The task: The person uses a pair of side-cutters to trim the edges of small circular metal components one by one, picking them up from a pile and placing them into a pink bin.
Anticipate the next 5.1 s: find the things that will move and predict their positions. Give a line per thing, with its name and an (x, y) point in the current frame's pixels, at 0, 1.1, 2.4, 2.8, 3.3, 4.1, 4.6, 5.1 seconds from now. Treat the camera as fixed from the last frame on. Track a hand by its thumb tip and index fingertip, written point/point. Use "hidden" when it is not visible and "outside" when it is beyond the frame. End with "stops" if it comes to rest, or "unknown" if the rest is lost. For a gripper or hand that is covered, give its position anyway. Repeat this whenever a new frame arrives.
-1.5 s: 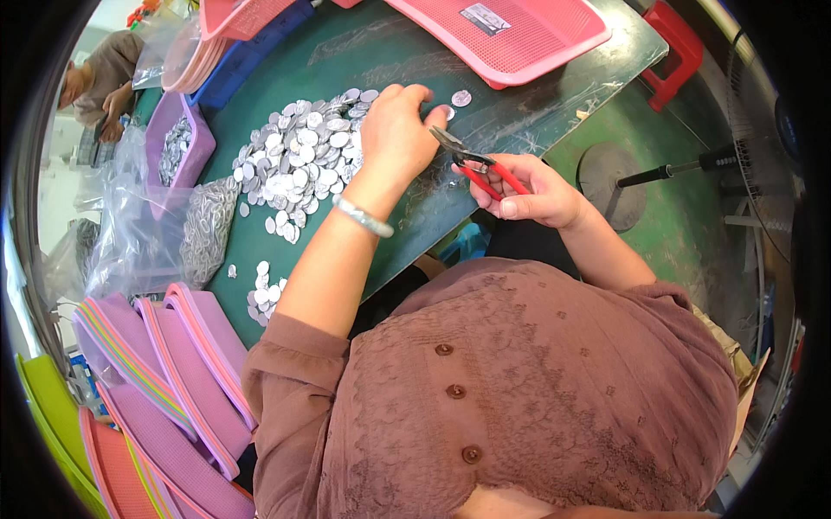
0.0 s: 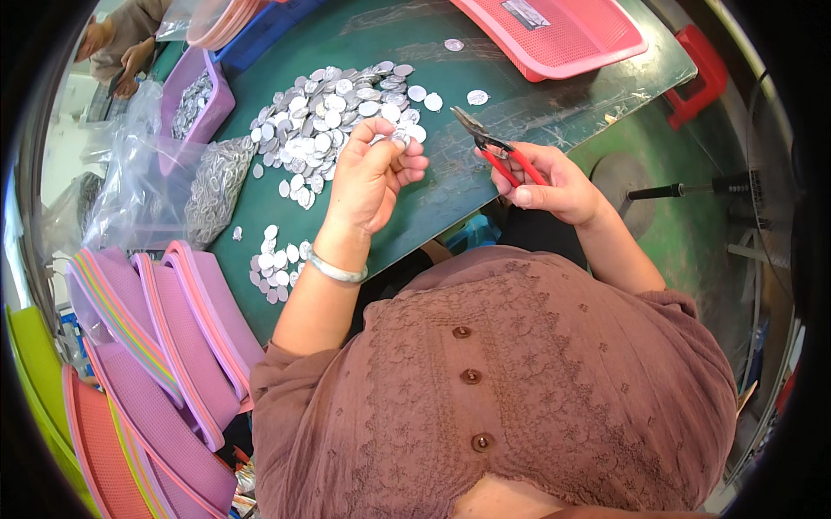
red-handled side-cutters: (497, 148) (440, 174) (434, 186) (436, 188) (435, 172) (433, 190) (434, 191) (428, 194)
small silver metal disc: (400, 138) (369, 179) (367, 189) (368, 192) (364, 189) (365, 193) stops
left hand: (398, 142)/(391, 130) (373, 179)/(369, 162) (375, 188)/(372, 177) (376, 193)/(373, 179) (368, 192)/(368, 177) (367, 197)/(368, 180) (368, 197)/(367, 182) (371, 198)/(372, 185)
right hand: (515, 199)/(489, 171) (452, 218)/(438, 162) (445, 225)/(430, 185) (450, 230)/(432, 196) (449, 208)/(428, 184) (444, 233)/(424, 189) stops

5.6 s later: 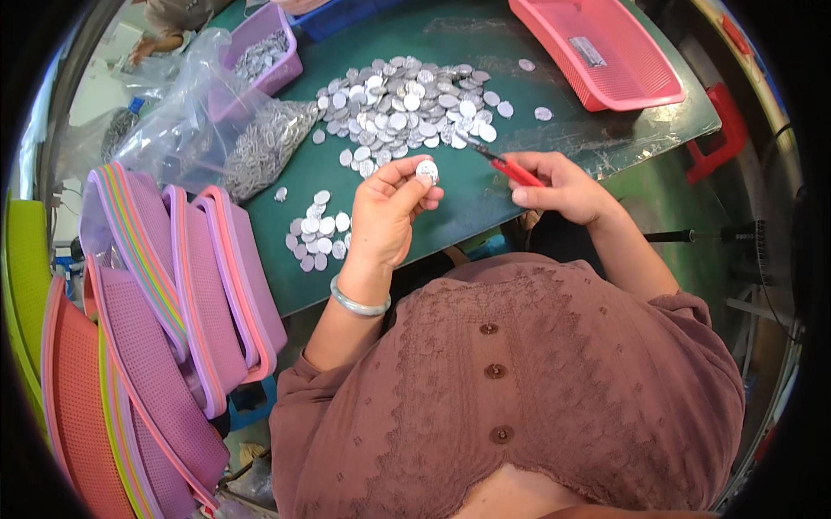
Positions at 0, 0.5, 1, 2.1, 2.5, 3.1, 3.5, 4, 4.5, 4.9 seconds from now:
small silver metal disc: (426, 171) (412, 183) (414, 206) hidden hidden hidden hidden hidden hidden hidden
small silver metal disc: hidden hidden hidden hidden (437, 142) (443, 150) (444, 150) (446, 151) (429, 158) (418, 198)
left hand: (425, 176)/(427, 161) (407, 194)/(408, 177) (388, 225)/(381, 203) (421, 134)/(423, 121) (426, 139)/(434, 134) (445, 150)/(446, 145) unknown
right hand: (515, 198)/(495, 170) (518, 193)/(495, 170) (518, 190)/(497, 165) (528, 186)/(500, 165) (520, 193)/(494, 169) (514, 202)/(491, 175) (511, 202)/(491, 178) (512, 204)/(489, 181) (517, 185)/(494, 166) (517, 189)/(495, 168)

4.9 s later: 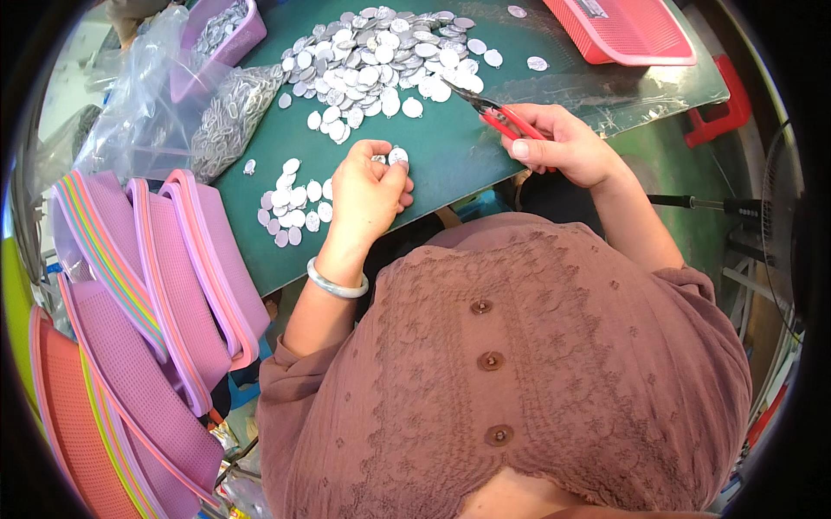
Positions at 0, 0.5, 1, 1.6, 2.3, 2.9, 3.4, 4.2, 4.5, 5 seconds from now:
small silver metal disc: (412, 108) (412, 108) (412, 108) (412, 108) (416, 132) (419, 135) (422, 138) (416, 149) hidden hidden
left hand: (405, 161)/(394, 152) (379, 185)/(378, 169) (390, 139)/(391, 120) (391, 131)/(381, 138) (419, 141)/(399, 132) (421, 144)/(403, 136) (422, 146)/(405, 139) (410, 173)/(404, 150) (394, 174)/(391, 163) (389, 113)/(390, 93)

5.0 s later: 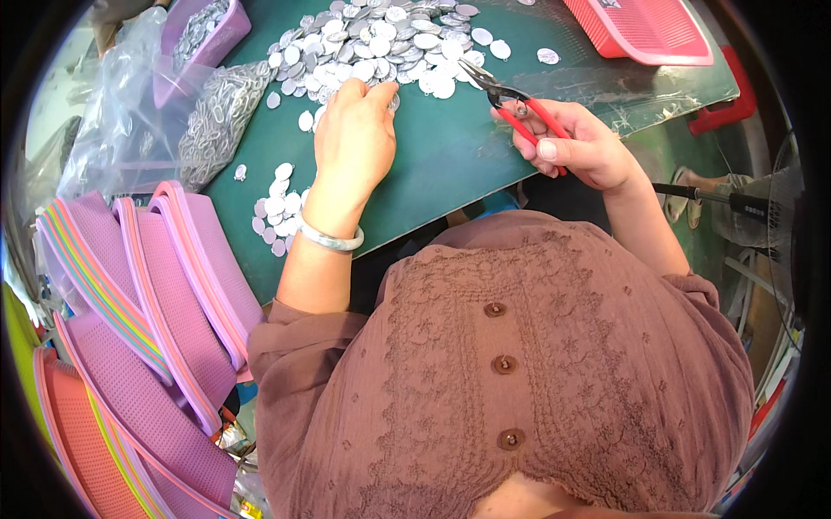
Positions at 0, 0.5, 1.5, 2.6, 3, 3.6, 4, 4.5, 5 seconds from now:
red-handled side-cutters: (515, 105) (515, 105) (514, 107) (487, 150) (487, 152) (498, 129) (502, 121) stops
small silver metal disc: hidden (398, 154) (403, 152) (408, 142) (411, 144) (400, 139) (393, 134) (381, 154) (366, 158)
left hand: (387, 110)/(387, 87) (381, 148)/(371, 157) (404, 159)/(388, 153) (416, 142)/(416, 128) (418, 145)/(417, 131) (394, 141)/(404, 123) (366, 133)/(395, 116) (297, 129)/(403, 108) (294, 137)/(396, 106)
right hand: (540, 146)/(501, 119) (540, 149)/(500, 119) (536, 149)/(500, 120) (501, 196)/(479, 149) (499, 194)/(477, 152) (512, 175)/(485, 135) (514, 163)/(490, 127) (518, 163)/(493, 125) (521, 164)/(496, 126)

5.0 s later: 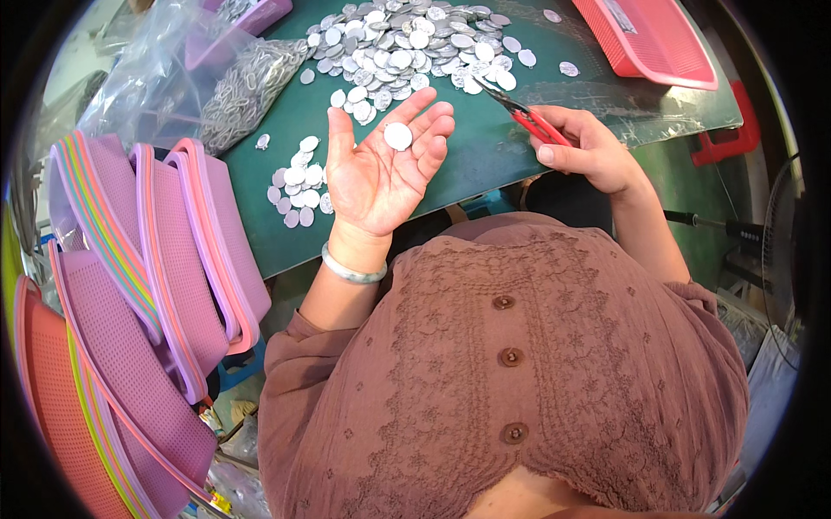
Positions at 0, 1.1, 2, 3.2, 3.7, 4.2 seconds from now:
red-handled side-cutters: (527, 118) (526, 120) (515, 139) (512, 140) (526, 120) (524, 124)
small silver metal disc: (397, 136) (371, 186) hidden hidden hidden hidden
small silver metal disc: hidden (394, 98) (447, 120) (447, 126) (438, 125) (428, 123)
left hand: (332, 106)/(431, 93) (398, 104)/(387, 101) (453, 124)/(451, 111) (453, 130)/(456, 114) (435, 129)/(444, 112) (398, 124)/(427, 111)
right hand: (540, 158)/(517, 126) (538, 159)/(513, 129) (527, 182)/(508, 142) (529, 180)/(505, 148) (537, 155)/(515, 127) (535, 160)/(513, 131)

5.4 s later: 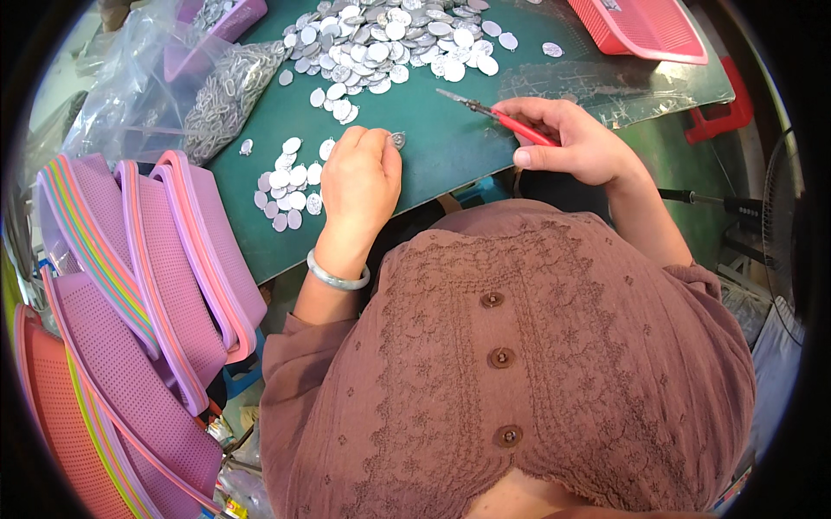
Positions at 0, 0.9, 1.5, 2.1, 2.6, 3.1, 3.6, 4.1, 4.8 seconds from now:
red-handled side-cutters: (503, 119) (483, 127) (484, 130) (485, 131) (499, 105) (500, 104) (499, 104) (498, 106) (572, 111)
small silver metal disc: (396, 140) (405, 115) (407, 115) (407, 117) (389, 117) (376, 129) (363, 173) (363, 173) hidden
small silver metal disc: hidden hidden hidden hidden hidden hidden hidden (350, 111) (490, 21)
left hand: (390, 142)/(387, 139) (409, 112)/(412, 105) (410, 112)/(413, 106) (412, 114)/(413, 105) (373, 123)/(389, 107) (360, 134)/(375, 127) (341, 124)/(322, 125) (355, 113)/(341, 118) (487, 25)/(480, 24)
right hand: (518, 163)/(497, 120) (498, 172)/(477, 132) (496, 172)/(473, 131) (497, 174)/(471, 137) (510, 141)/(488, 113) (513, 141)/(492, 113) (512, 142)/(492, 114) (512, 144)/(489, 114) (578, 154)/(550, 99)

